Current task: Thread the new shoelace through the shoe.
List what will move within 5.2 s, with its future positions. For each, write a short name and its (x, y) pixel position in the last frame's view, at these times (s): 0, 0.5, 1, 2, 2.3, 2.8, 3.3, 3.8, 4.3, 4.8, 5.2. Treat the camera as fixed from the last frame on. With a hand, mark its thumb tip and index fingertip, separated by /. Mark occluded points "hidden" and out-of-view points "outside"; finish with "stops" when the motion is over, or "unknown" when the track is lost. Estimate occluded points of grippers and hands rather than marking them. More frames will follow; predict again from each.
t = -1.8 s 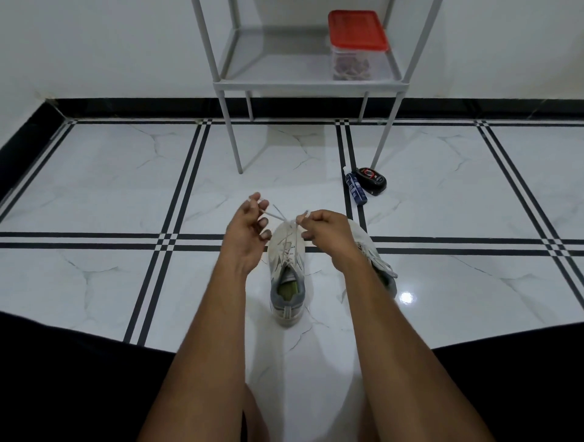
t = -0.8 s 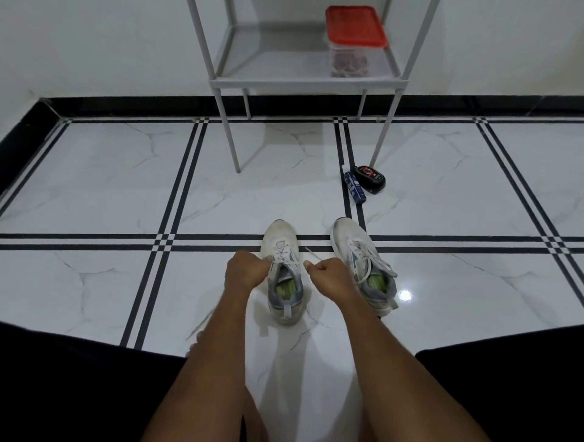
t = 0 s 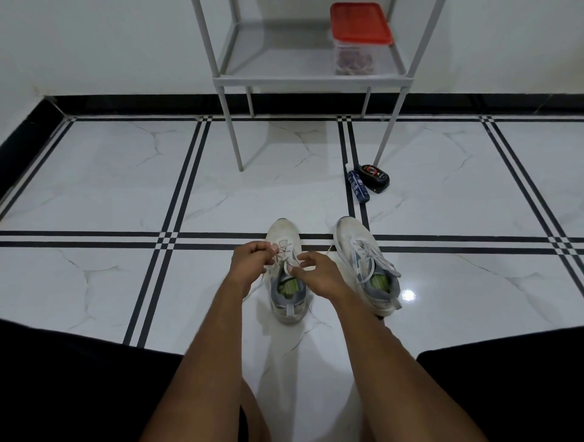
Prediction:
white shoelace: (284, 257) (280, 259) (285, 258) (289, 258) (289, 254) (290, 251) (290, 248) (293, 250) (294, 252) (289, 250) (287, 262)
left hand: (275, 248)/(275, 249) (266, 246)/(267, 251) (262, 267)/(263, 254) (275, 254)/(279, 257) (282, 245)/(281, 251) (283, 252)/(283, 246) (287, 247)/(287, 245) (290, 249)/(289, 251) (295, 255)/(289, 264) (288, 246)/(286, 253) (254, 254)/(253, 265)
right hand: (287, 267)/(298, 259) (294, 277)/(294, 275) (304, 264)/(311, 255) (302, 261)/(297, 260) (299, 249)/(302, 253) (297, 246)/(298, 244) (293, 245)/(287, 252) (297, 243)/(293, 248) (298, 253)/(296, 254) (294, 250)/(297, 251) (322, 272)/(336, 283)

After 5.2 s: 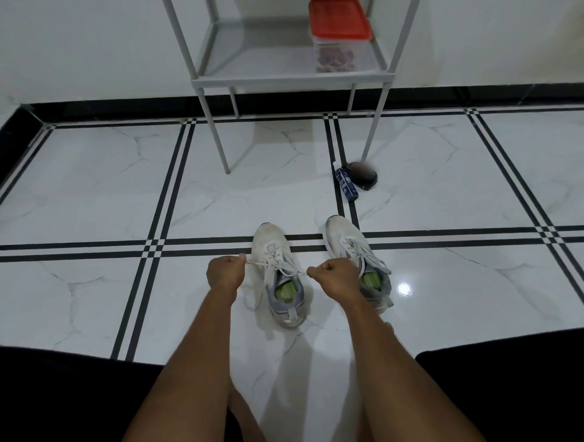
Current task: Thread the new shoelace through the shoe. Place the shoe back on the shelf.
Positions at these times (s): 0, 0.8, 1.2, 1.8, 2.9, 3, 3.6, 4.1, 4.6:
white sneaker: (278, 274) (277, 275) (276, 275) (288, 268) outside outside outside outside outside
white sneaker: (360, 258) (360, 258) (360, 258) (326, 260) outside outside outside outside outside
white shoelace: (276, 264) (271, 264) (271, 258) (284, 253) outside outside outside outside outside
left hand: (242, 258)/(242, 269) (231, 270)/(239, 268) (273, 270)/(262, 262) (293, 268)/(271, 256) outside outside outside outside outside
right hand: (312, 273)/(326, 284) (312, 276)/(312, 283) (282, 268)/(283, 280) (340, 243)/(336, 252) outside unknown

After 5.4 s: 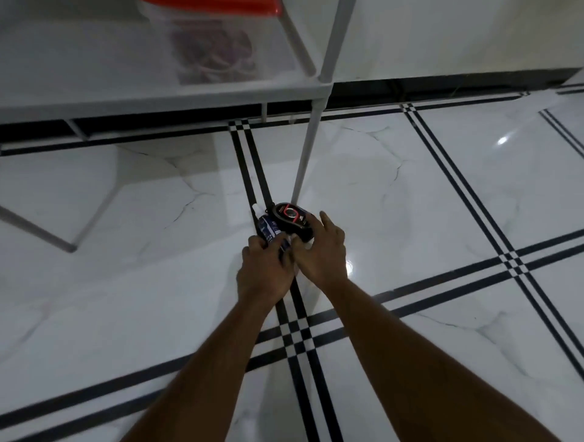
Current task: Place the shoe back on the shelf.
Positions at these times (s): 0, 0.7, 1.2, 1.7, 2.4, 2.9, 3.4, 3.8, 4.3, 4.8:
blue spray bottle with white cap: (270, 230) (328, 164) hidden hidden hidden hidden hidden hidden hidden (534, 171)
black shoe polish container with red label: (293, 221) (391, 139) hidden hidden hidden hidden hidden hidden hidden hidden
left hand: (290, 250)/(284, 235) (356, 147)/(315, 141) unknown
right hand: (296, 238)/(308, 219) (381, 167)/(400, 156) unknown

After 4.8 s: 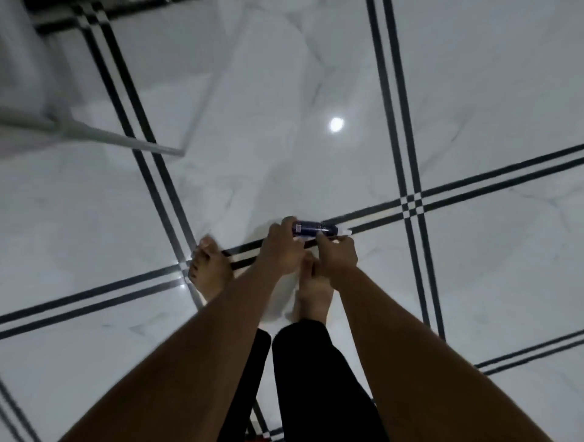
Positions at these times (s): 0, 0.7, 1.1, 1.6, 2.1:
left hand: (301, 242)/(298, 221) (247, 130)/(234, 101) unknown
right hand: (318, 233)/(323, 239) (231, 93)/(256, 89) unknown

